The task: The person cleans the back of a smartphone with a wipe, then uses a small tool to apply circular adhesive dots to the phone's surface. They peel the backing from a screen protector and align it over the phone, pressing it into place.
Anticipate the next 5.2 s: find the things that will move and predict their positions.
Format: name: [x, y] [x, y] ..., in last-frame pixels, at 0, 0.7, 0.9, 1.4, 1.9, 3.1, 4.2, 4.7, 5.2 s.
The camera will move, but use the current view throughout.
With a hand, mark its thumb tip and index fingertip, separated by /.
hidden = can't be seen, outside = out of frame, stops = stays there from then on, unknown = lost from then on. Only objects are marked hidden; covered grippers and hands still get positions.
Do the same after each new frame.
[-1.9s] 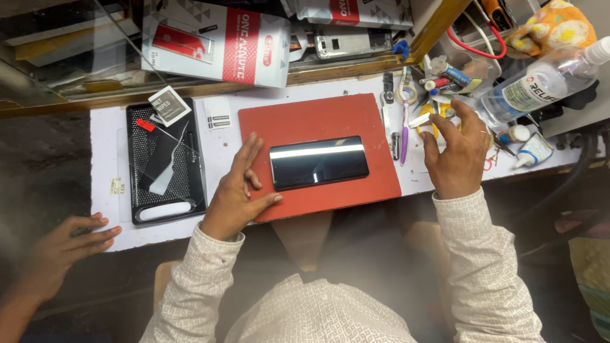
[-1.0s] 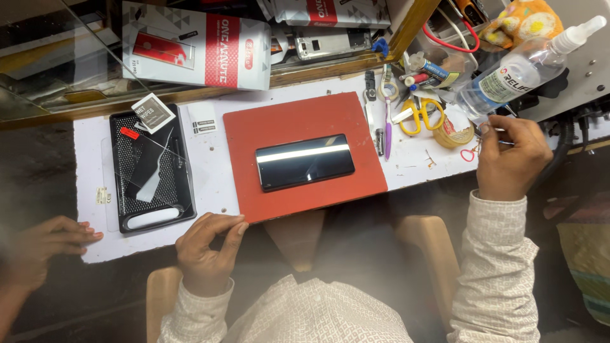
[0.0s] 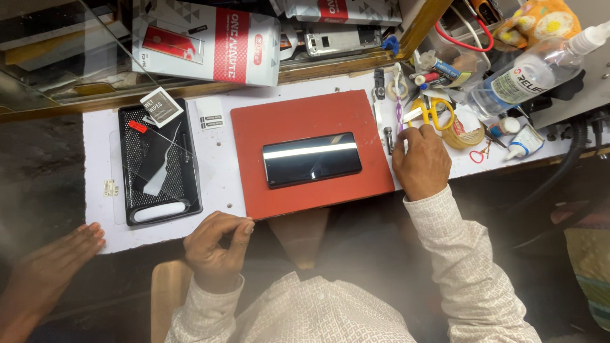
small dark glue vial: [389, 139] [373, 185] [321, 222] [281, 223] [266, 244] [249, 220] stops
small white wipe: [467, 117] [467, 117] [467, 117] [463, 110] [330, 284] [326, 210] [272, 168] [304, 144] [320, 130]
left hand: [249, 219]/[247, 222] [313, 229]/[304, 197] [323, 227]/[324, 211] [280, 232]/[278, 216] [282, 248]/[280, 236] [246, 216]/[245, 208] stops
right hand: [399, 142]/[402, 139] [366, 183]/[370, 179] [332, 233]/[334, 219] [464, 124]/[470, 122] [350, 284]/[343, 272] [336, 224]/[328, 210] [283, 180]/[278, 168] [318, 154]/[315, 144] [327, 134]/[325, 130]

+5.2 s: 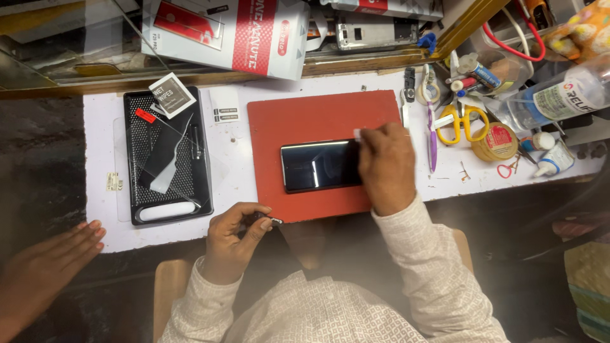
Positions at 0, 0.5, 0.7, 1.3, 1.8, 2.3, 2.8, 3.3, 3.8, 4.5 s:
small white wipe: [359, 135] [359, 139] [359, 140] [284, 154] [305, 190] [385, 177] [324, 180] [293, 173] [339, 149] [440, 139]
right hand: [363, 138]/[362, 133] [316, 149]/[310, 145] [365, 141]/[362, 135] [297, 156]/[284, 149] [316, 201]/[305, 187] [388, 177]/[386, 167] [331, 190]/[323, 177] [303, 179]/[294, 170] [340, 155]/[339, 147] [431, 147]/[433, 141]

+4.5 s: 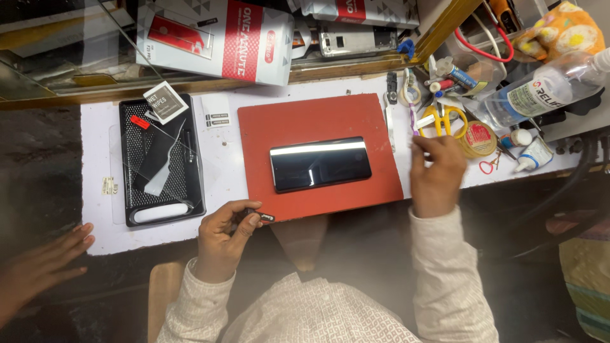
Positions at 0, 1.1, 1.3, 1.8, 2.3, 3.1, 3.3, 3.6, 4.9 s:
small dark glue vial: [263, 216] [271, 231] [275, 236] hidden hidden hidden hidden hidden hidden
small white wipe: [418, 134] [427, 157] stops
left hand: [257, 217]/[258, 204] [267, 236]/[274, 216] [273, 243]/[275, 223] [287, 270]/[300, 251] [281, 272]/[293, 257] [313, 294]/[266, 275] [299, 285]/[290, 253] [287, 281]/[298, 266] [301, 243]/[288, 234]
right hand: [414, 145]/[415, 139] [428, 155]/[427, 144] [415, 170]/[427, 150] [306, 269]/[290, 265] [305, 268]/[287, 260] [295, 282]/[279, 276] [299, 274]/[284, 274] [301, 272]/[286, 269] [304, 250]/[295, 234]

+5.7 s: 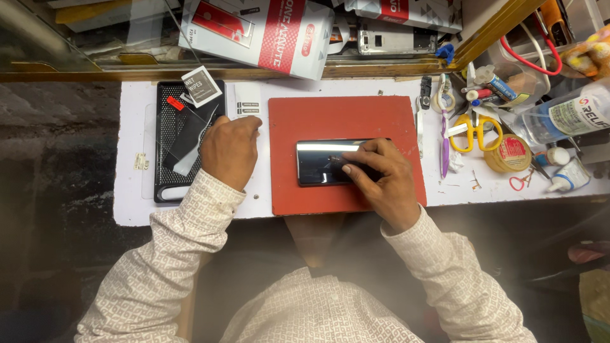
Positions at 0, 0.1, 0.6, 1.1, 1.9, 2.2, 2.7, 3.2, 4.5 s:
small dark glue vial: [341, 159] [340, 159] [339, 160] [332, 161] [330, 161] [329, 161] [339, 163] [443, 143] hidden
left hand: [257, 132]/[259, 126] [256, 132]/[259, 121] [259, 174]/[259, 166] [263, 186]/[264, 180] [264, 189]/[266, 181] [265, 190]/[267, 180] [266, 188]/[268, 181] [277, 189]/[278, 179] [279, 216]/[282, 203]
right hand: [347, 168]/[347, 153] [346, 168]/[346, 153] [344, 169]/[343, 153] [339, 168]/[336, 155] [338, 166]/[334, 155] [337, 166]/[333, 155] [345, 173]/[340, 162] [436, 156]/[439, 143] [564, 200]/[583, 195]

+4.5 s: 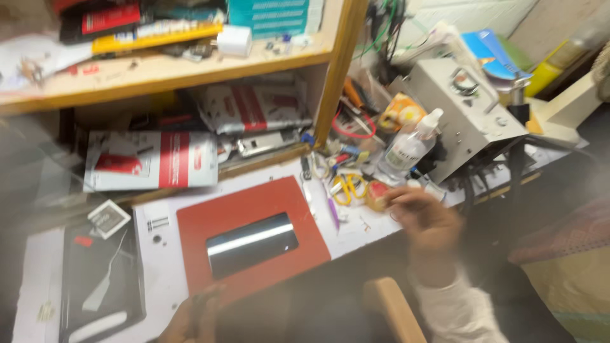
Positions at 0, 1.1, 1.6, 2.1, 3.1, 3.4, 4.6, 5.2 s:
black smartphone: [253, 245] [253, 245] [253, 245] [253, 245] [253, 245] [253, 220] [238, 230] [239, 233]
small dark glue vial: hidden hidden hidden hidden [130, 313] [116, 315] [145, 263] [166, 249]
white tape roll: hidden hidden hidden [443, 144] [183, 308] [172, 306] [234, 253] [239, 255]
right hand: [393, 205]/[398, 199] [461, 42]/[462, 37] [465, 84]/[467, 77] [439, 220]/[441, 204] [267, 258]/[251, 206] [273, 242]/[252, 188] [262, 255]/[250, 190] [262, 254]/[242, 193]

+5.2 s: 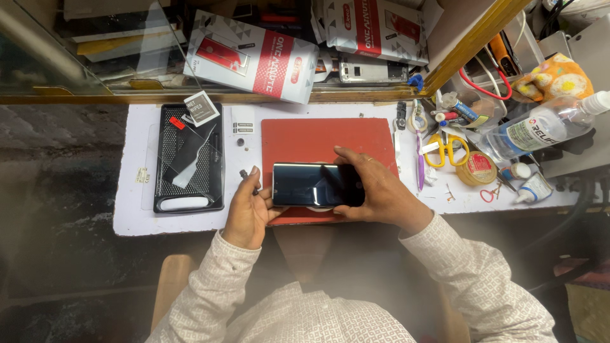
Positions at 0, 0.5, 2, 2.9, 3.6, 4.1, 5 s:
small dark glue vial: [248, 180] [255, 179] [255, 178] [240, 179] [336, 234] [350, 243] [340, 182]
left hand: [256, 171]/[274, 170] [270, 175]/[282, 174] [261, 169]/[277, 170] [242, 177]/[254, 184] [338, 242]/[342, 231] [351, 249]/[367, 220] [244, 211]/[236, 207]
right hand: [338, 212]/[337, 147] [344, 216]/[342, 146] [334, 216]/[337, 143] [349, 211]/[363, 138] [332, 258]/[335, 238] [345, 250]/[349, 235] [348, 191]/[345, 176]

